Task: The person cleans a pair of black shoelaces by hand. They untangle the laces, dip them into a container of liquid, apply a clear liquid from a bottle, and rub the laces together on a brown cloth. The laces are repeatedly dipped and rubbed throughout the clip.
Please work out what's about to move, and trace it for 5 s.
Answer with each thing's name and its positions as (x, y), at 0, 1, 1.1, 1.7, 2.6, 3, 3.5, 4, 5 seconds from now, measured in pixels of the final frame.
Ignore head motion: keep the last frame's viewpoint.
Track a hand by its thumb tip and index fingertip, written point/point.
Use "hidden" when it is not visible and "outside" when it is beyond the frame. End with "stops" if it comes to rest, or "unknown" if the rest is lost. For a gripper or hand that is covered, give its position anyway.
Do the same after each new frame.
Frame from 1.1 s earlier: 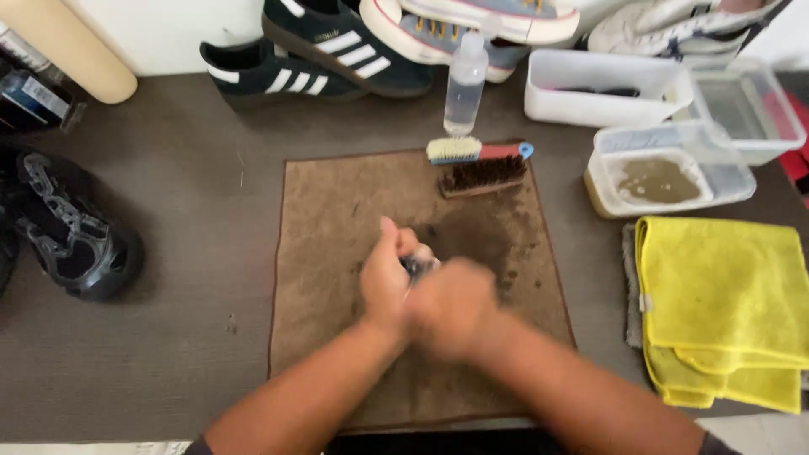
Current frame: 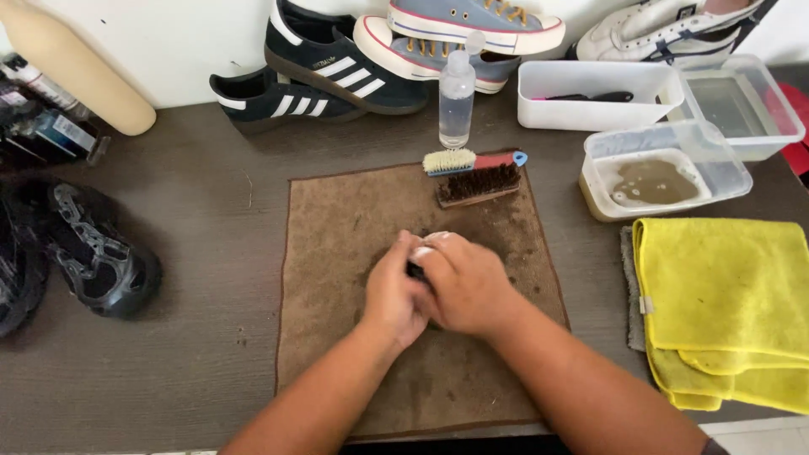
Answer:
bunch of black shoelaces: (415, 270) (408, 276) (430, 288) (429, 280) (429, 268) (432, 295) (415, 269) (416, 266) (435, 271)
left hand: (405, 232)/(422, 251) (386, 231)/(416, 272) (405, 241)/(434, 276) (401, 243)/(431, 268) (400, 231)/(415, 266) (411, 231)/(420, 276) (411, 236)/(418, 276) (395, 214)/(412, 246) (414, 235)/(453, 242)
right hand: (404, 289)/(418, 254) (397, 316)/(417, 318) (424, 237)/(449, 255) (414, 254)/(431, 266) (400, 303)/(420, 309) (432, 243)/(458, 258) (412, 269)/(428, 272) (396, 287)/(402, 225) (421, 274)/(429, 258)

